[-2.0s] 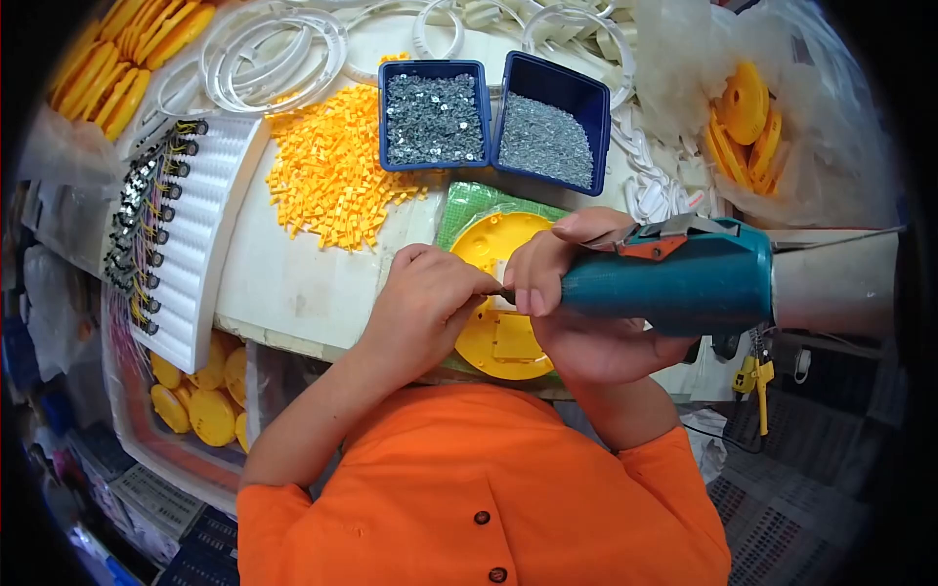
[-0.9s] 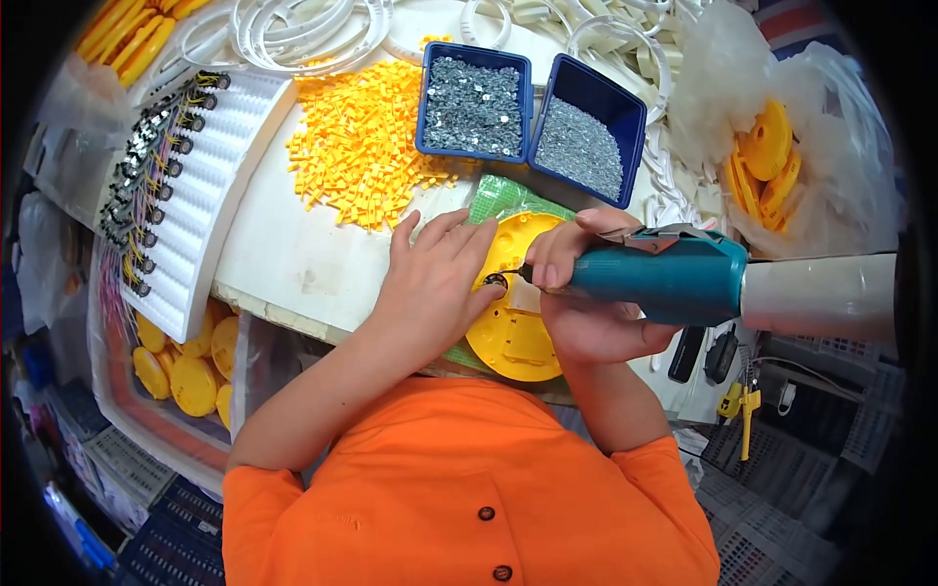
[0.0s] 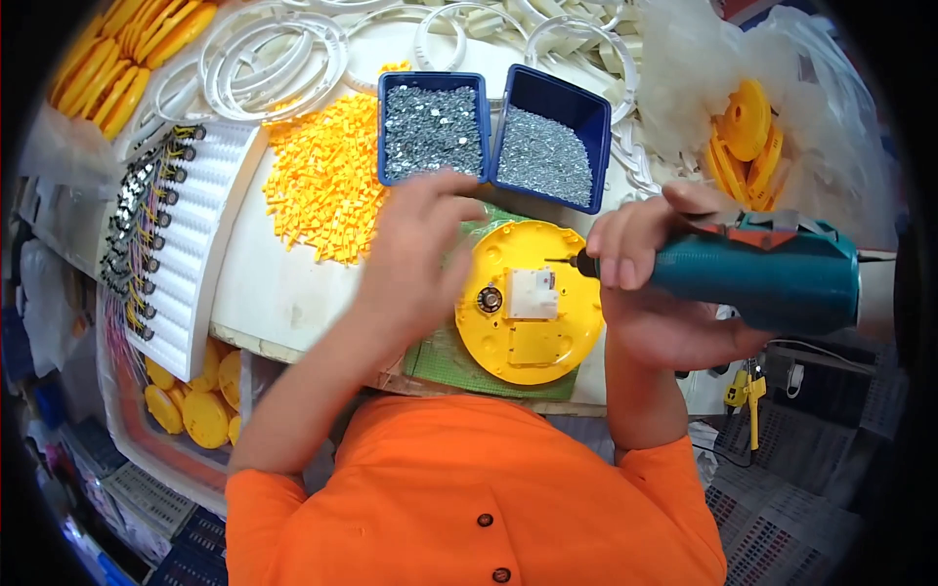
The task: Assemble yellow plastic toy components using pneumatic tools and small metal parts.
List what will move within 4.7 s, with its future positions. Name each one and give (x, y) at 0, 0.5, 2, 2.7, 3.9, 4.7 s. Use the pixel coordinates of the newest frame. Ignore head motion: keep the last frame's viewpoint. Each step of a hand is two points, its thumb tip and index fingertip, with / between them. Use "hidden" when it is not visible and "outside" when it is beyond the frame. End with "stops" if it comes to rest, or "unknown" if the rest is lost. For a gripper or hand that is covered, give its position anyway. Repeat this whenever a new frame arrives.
teal electric screwdriver: (750, 271) (701, 296) (634, 325) (603, 321) (743, 204) (743, 204)
left hand: (464, 244)/(476, 215) (433, 141)/(428, 131) (476, 362)/(486, 295) (474, 358)/(477, 290) (387, 302)/(412, 287) (389, 299)/(387, 291)
right hand: (793, 320)/(670, 162) (724, 324)/(605, 229) (675, 357)/(562, 270) (635, 318)/(530, 256) (645, 359)/(661, 315) (751, 398)/(746, 395)

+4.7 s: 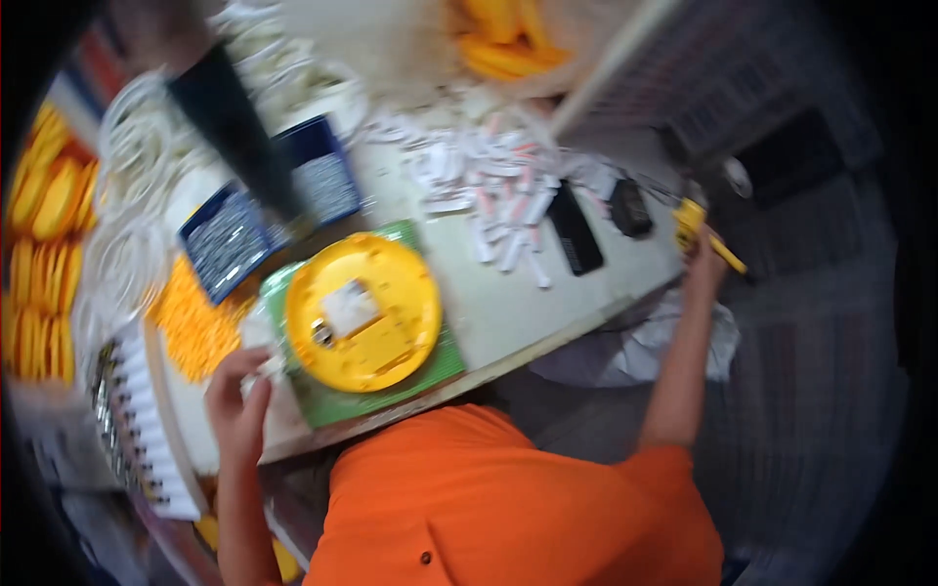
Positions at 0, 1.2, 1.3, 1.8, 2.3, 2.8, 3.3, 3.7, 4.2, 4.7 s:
yellow round toy base with motor: (363, 312) (338, 312) (337, 313) (341, 311) (341, 310) (341, 310) (340, 312) stops
yellow soldering iron: (703, 231) (404, 370) (379, 375) (355, 388) (356, 395) (370, 384) (375, 381) (387, 374) (433, 365) (448, 374)
left hand: (266, 380)/(258, 376) (328, 366)/(323, 363) (324, 363)/(317, 364) (326, 364)/(319, 363) (326, 363)/(319, 365) (327, 363)/(317, 361) (327, 363)/(317, 361) (278, 333)/(262, 322) (254, 307)/(251, 297) (369, 357)/(364, 349)
right hand: (708, 229)/(703, 229) (451, 373)/(457, 336) (434, 384)/(435, 347) (418, 392)/(409, 362) (423, 397)/(408, 375) (433, 384)/(428, 354) (438, 385)/(433, 350) (445, 381)/(446, 343) (475, 379)/(484, 339) (481, 388)/(490, 351)

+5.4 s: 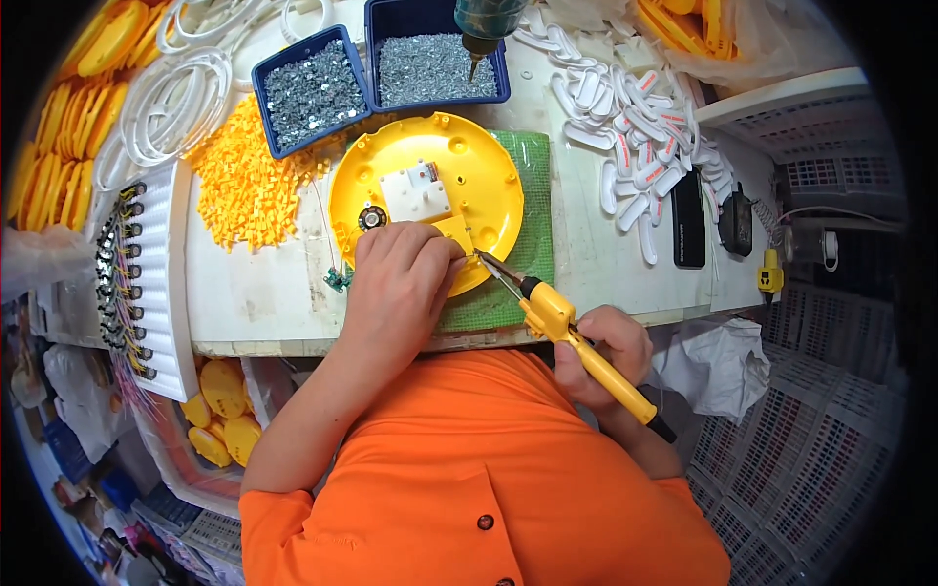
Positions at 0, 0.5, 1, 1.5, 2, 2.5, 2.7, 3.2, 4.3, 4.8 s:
yellow round toy base with motor: (425, 205) (425, 205) (425, 205) (428, 209) (441, 255) stops
yellow soldering iron: (564, 330) (572, 327) (589, 313) (547, 163) (564, 225) (556, 228) (556, 221) (592, 236) (571, 239) (582, 234)
right hand: (557, 349)/(586, 317) (562, 349)/(594, 312) (577, 338)/(616, 298) (519, 203)/(533, 154) (538, 267)/(543, 225) (511, 284)/(536, 227) (510, 282)/(538, 226) (597, 267)/(597, 202) (597, 264)/(577, 233) (608, 259)/(590, 225)

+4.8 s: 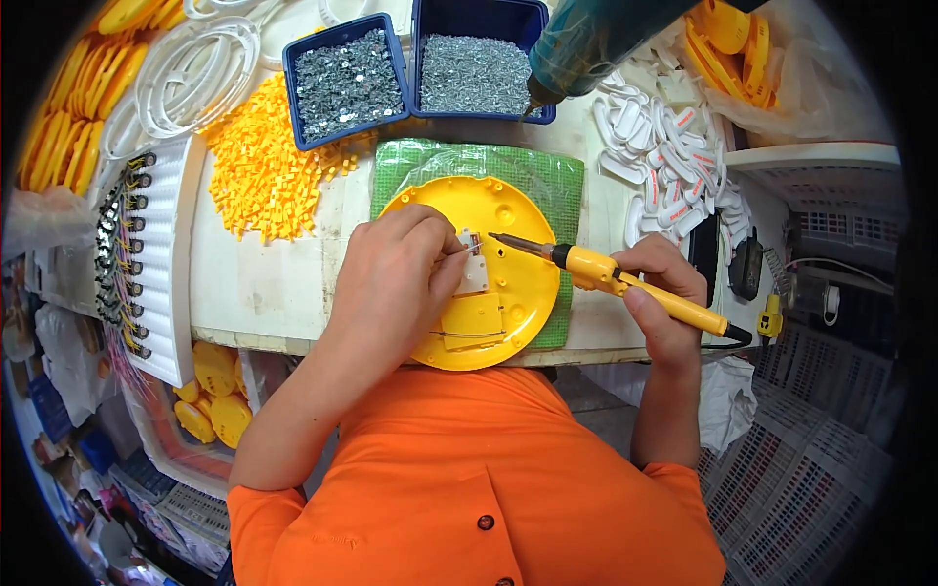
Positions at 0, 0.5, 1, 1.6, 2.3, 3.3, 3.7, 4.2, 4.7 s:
yellow soldering iron: (613, 278) (597, 282) (600, 283) (595, 284) (769, 324) (791, 325) stops
left hand: (460, 260)/(446, 257) (450, 243)/(441, 238) (455, 247)/(445, 244) (454, 250)/(444, 250) (430, 246)/(420, 246) (422, 233)/(418, 213) (277, 245)/(272, 234) (360, 172)/(355, 163) (346, 280)/(358, 265)
right hand: (630, 301)/(616, 263) (610, 301)/(599, 265) (615, 303)/(604, 265) (610, 305)/(599, 268) (771, 346)/(776, 322) (700, 282)/(698, 269) (377, 343)/(357, 318) (377, 346)/(356, 323) (387, 305)/(376, 275)

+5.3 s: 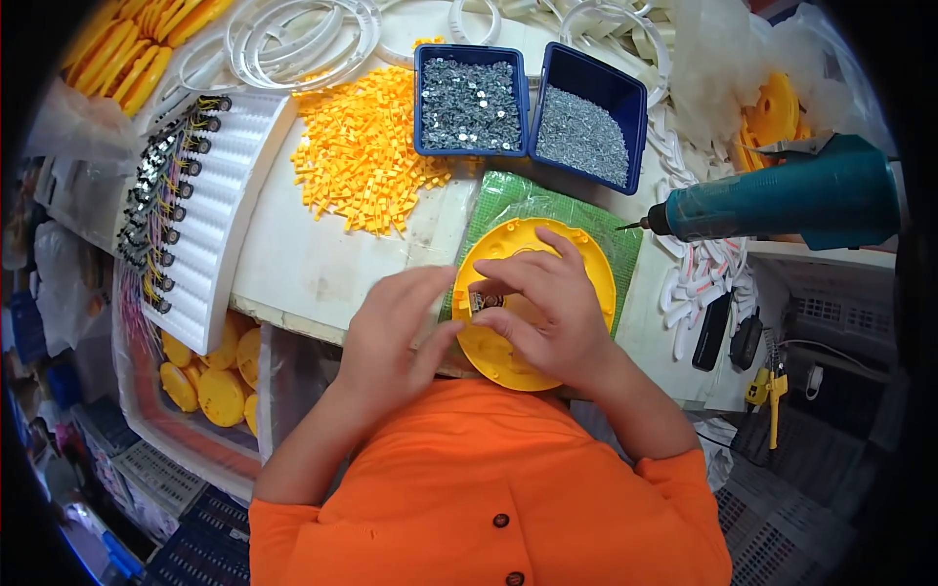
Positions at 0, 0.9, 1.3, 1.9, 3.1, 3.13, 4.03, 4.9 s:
yellow round toy base with motor: (533, 303) (535, 302) (533, 303) (520, 301) (532, 305) (533, 305) (533, 304) (506, 300)
small white curved plastic strip: hidden hidden hidden hidden (527, 220) (528, 220) (557, 222) (557, 222)
left hand: (454, 315)/(462, 288) (453, 300)/(457, 274) (445, 303)/(477, 287) (439, 296)/(447, 260) (452, 298)/(457, 267) (452, 298)/(458, 267) (437, 296)/(445, 264) (419, 294)/(425, 264)
right hand: (482, 319)/(478, 282) (502, 308)/(501, 266) (654, 256)/(657, 239) (658, 147)/(664, 143) (555, 235)/(541, 214) (555, 236)/(541, 215) (607, 281)/(602, 252) (835, 184)/(830, 179)

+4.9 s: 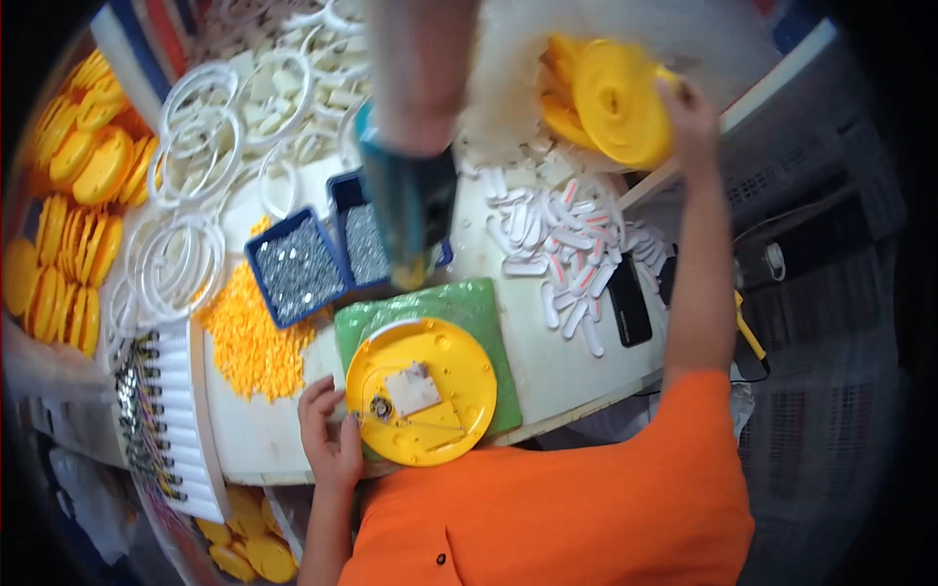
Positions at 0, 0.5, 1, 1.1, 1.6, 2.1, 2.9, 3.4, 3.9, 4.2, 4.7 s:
yellow round cover with center hole: (623, 103) (411, 416) (297, 397) (301, 399) (294, 410) (354, 402) (370, 411) (346, 394) (350, 427) (381, 445) (441, 404)
white plastic ring: (401, 137) (401, 137) (401, 137) (401, 133) (413, 69) (640, 322) (375, 416) (350, 392) (356, 426) (387, 448) (436, 412)
left hand: (347, 417)/(339, 395) (455, 474)/(392, 457) (251, 455)/(242, 410) (245, 451)/(245, 409) (240, 459)/(247, 416) (251, 435)/(285, 388) (264, 465)/(304, 398) (271, 421)/(278, 395) (260, 427)/(262, 389) (318, 437)/(318, 401) (320, 408)/(323, 358)
right hand: (666, 86)/(662, 84) (507, 573)/(503, 526) (519, 109)/(513, 94) (454, 106)/(453, 92) (495, 44)/(508, 41) (681, 266)/(682, 246) (424, 343)/(418, 319) (426, 406)/(409, 377) (435, 437)/(411, 390) (409, 392)/(388, 375) (471, 374)/(433, 342)

